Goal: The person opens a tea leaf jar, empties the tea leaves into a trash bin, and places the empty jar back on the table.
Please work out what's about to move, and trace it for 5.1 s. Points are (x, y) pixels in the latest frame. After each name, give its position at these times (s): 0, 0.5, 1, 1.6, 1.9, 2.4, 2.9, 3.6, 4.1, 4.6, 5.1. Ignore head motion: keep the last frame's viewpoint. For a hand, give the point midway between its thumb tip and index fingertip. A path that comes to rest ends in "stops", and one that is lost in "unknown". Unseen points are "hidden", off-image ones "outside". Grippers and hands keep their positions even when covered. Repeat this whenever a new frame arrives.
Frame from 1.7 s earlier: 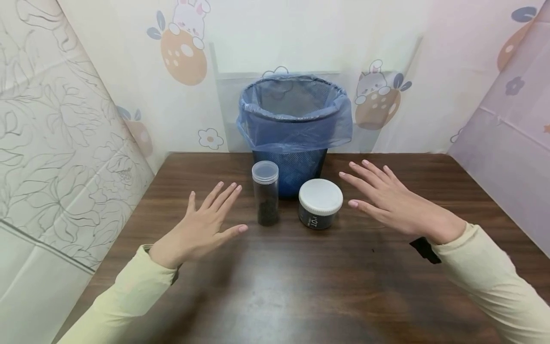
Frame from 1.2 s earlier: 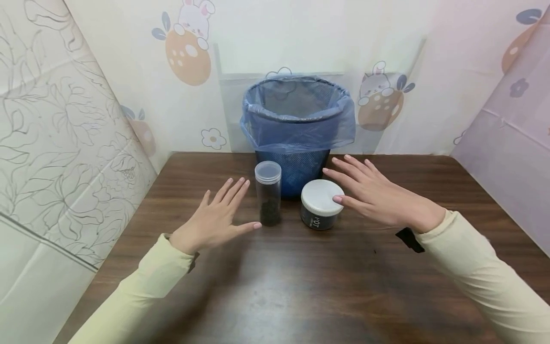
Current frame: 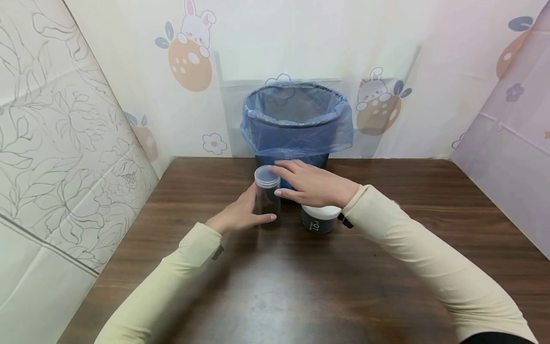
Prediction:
clear plastic tea jar: (267, 201) (269, 202) (270, 201) (271, 200) (275, 198) (278, 202) (278, 210) (278, 215) (276, 217) stops
small translucent round lid: (266, 175) (265, 177) (265, 177) (275, 177) (285, 179) (298, 187) (304, 199) (306, 206) (305, 208) stops
left hand: (276, 195) (278, 200) (279, 201) (280, 203) (280, 204) (281, 208) (282, 217) (281, 220) stops
right hand: (281, 181) (268, 178) (268, 176) (277, 178) (286, 180) (301, 189) (310, 201) (312, 210) (309, 205) (309, 214) (305, 209)

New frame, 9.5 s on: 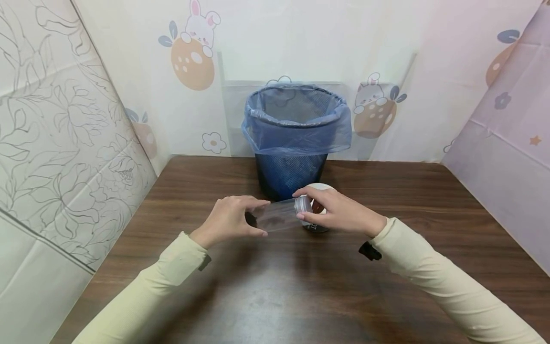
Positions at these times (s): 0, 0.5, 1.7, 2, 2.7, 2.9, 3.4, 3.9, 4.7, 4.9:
small translucent round lid: (303, 209) (303, 211) (308, 208) (315, 207) (332, 205) (337, 205) (351, 201) (371, 197) (374, 209) (374, 211)
left hand: (276, 220) (275, 221) (269, 220) (268, 221) (267, 222) stops
right hand: (304, 208) (307, 214) (314, 213) (321, 213) (336, 210) (340, 209) (354, 204) (373, 199) (376, 211) (377, 213)

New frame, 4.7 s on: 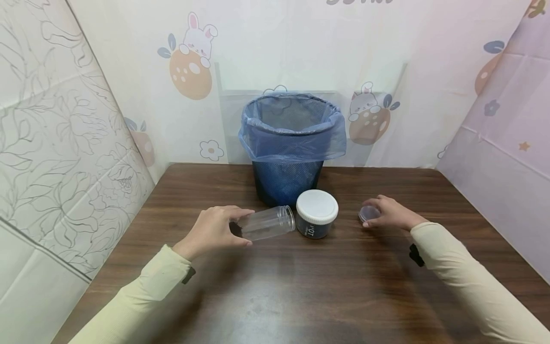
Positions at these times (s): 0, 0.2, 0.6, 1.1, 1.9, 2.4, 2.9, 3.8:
clear plastic tea jar: (262, 224) (262, 223) (261, 224) (263, 224) (254, 204) (249, 179) (243, 145) (253, 99)
left hand: (260, 230) (261, 230) (260, 230) (260, 230) (252, 209) (247, 185) (240, 151) (248, 104)
right hand: (372, 216) (373, 218) (375, 218) (374, 218) (372, 174) (367, 127) (355, 103) (347, 94)

